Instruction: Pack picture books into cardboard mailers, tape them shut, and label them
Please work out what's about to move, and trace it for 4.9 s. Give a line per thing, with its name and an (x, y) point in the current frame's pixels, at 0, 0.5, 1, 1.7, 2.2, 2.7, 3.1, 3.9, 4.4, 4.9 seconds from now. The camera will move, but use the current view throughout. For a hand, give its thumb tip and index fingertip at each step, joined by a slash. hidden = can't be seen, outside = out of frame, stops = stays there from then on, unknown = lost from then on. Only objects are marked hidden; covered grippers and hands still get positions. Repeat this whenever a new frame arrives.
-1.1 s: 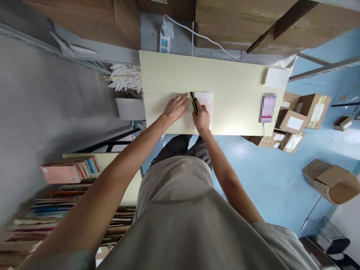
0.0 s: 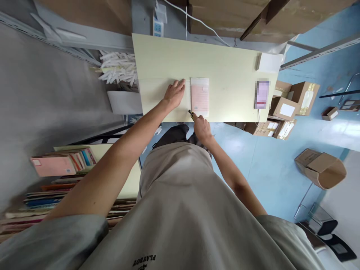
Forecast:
yellow and black utility knife: (193, 116) (202, 125) (263, 51) outside outside stops
pink book in white foam wrap: (200, 97) (200, 97) (200, 97) (200, 97) (200, 95) (208, 91) (246, 65) (245, 67) (257, 79) (243, 85)
left hand: (188, 95)/(189, 83) (186, 98)/(185, 82) (228, 75)/(234, 34) (247, 34)/outside (193, 104)/(189, 97) (207, 101)/(202, 96) (220, 73)/(218, 78) (238, 97)/(237, 84) (240, 76)/(229, 79) (235, 93)/(228, 81)
right hand: (199, 122)/(193, 116) (208, 130)/(201, 125) (256, 67)/(262, 46) outside (207, 99)/(205, 96) unknown

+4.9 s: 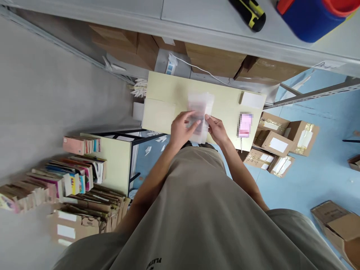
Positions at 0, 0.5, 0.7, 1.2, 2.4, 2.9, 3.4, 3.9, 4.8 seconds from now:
pink book in white foam wrap: (200, 116) (173, 109) (159, 103) (157, 89) stops
cardboard mailer box with white labels: (73, 228) (73, 228) (73, 228) (73, 228) (73, 228) (73, 228) (80, 230) (51, 241) (144, 177)
left hand: (198, 121)/(195, 111) (172, 113)/(172, 108) (156, 108)/(159, 103) (159, 99)/(156, 91) (102, 202)/(109, 188) (90, 242)/(86, 238) (103, 241)/(98, 238) outside (112, 188)/(117, 175)
right hand: (205, 114)/(199, 119) (183, 112)/(185, 106) (165, 109)/(169, 103) (156, 96)/(161, 94) (99, 186)/(119, 179) (87, 233)/(100, 218) (88, 230)/(103, 216) (74, 244)/(91, 223) (159, 186)/(168, 170)

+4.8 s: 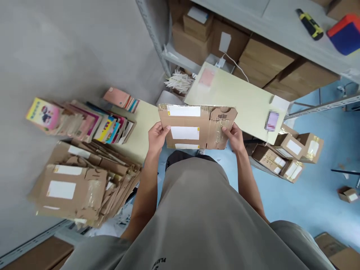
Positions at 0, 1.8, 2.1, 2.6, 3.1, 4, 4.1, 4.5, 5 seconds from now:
cardboard mailer box with white labels: (196, 127) (248, 90) (249, 92) (250, 90) stops
left hand: (171, 125)/(168, 121) (235, 88)/(228, 89) (232, 86)/(227, 89) (229, 92)/(228, 90) (232, 94)/(232, 83) (234, 91)/(233, 90) (234, 91)/(232, 91) (234, 87)/(232, 89) (233, 87)/(232, 89)
right hand: (223, 127)/(223, 123) (263, 91)/(261, 91) (267, 95)/(264, 96) (262, 104)/(259, 98) (261, 99)/(265, 94) (263, 97)/(258, 100) stops

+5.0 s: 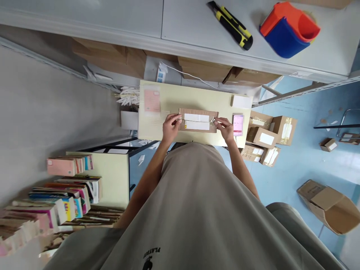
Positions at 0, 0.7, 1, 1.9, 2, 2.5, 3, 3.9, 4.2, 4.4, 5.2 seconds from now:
cardboard mailer box with white labels: (198, 121) (188, 122) (188, 122) (188, 122) (188, 122) (188, 122) (188, 122) (194, 121) stops
orange and blue tape dispenser: (289, 30) (289, 30) (285, 31) (213, 116) (207, 117) (182, 136) (180, 139) (184, 129) (185, 129) (183, 129) (183, 135)
left hand: (181, 118)/(182, 116) (212, 94)/(212, 86) (267, 65)/(269, 49) (206, 133)/(202, 131) (202, 135)/(199, 134) (165, 125)/(171, 126) (169, 129)/(171, 132) (181, 119)/(181, 124) (184, 121)/(184, 123) (185, 121)/(182, 122) (192, 130)/(190, 125)
right hand: (214, 122)/(214, 119) (245, 98)/(247, 89) (291, 31)/(284, 34) (209, 130)/(205, 120) (203, 131)/(201, 122) (182, 148)/(189, 138) (174, 145)/(190, 140) (180, 131)/(196, 134) (181, 132)/(196, 134) (180, 133)/(195, 135) (179, 137)/(196, 139)

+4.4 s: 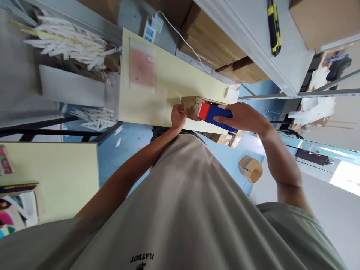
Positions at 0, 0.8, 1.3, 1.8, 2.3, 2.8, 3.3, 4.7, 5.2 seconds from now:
cardboard mailer box with white labels: (201, 108) (206, 110) (205, 112) (206, 113) (202, 112) (199, 112) (195, 112) (234, 116) (234, 116)
orange and blue tape dispenser: (218, 116) (216, 121) (222, 116) (216, 116) (220, 116) (240, 116) (233, 115) (284, 66) (277, 51)
left hand: (188, 106)/(184, 107) (200, 117)/(199, 111) (196, 120)/(196, 109) (197, 113)/(189, 112) (190, 110)/(188, 111) (188, 112)/(186, 110) (184, 111)/(183, 109) (297, 100)/(302, 80) (251, 103)/(247, 87)
right hand: (213, 119)/(226, 122) (213, 124)/(225, 126) (217, 119)/(226, 119) (215, 119)/(217, 114) (222, 120)/(221, 116) (244, 120)/(246, 119) (236, 117)/(237, 117) (288, 79)/(287, 75) (284, 62)/(294, 54)

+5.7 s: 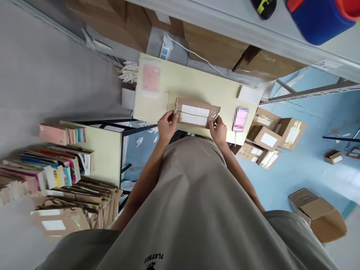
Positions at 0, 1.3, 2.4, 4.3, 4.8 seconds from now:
pink book in white foam wrap: (151, 78) (151, 78) (151, 78) (143, 82) (186, 93)
cardboard mailer box with white labels: (196, 114) (198, 102) (197, 101) (214, 108) (214, 108)
left hand: (177, 114)/(176, 113) (175, 110)/(177, 105) (177, 100)/(175, 99) (120, 69)/(139, 80) (172, 95)/(172, 91)

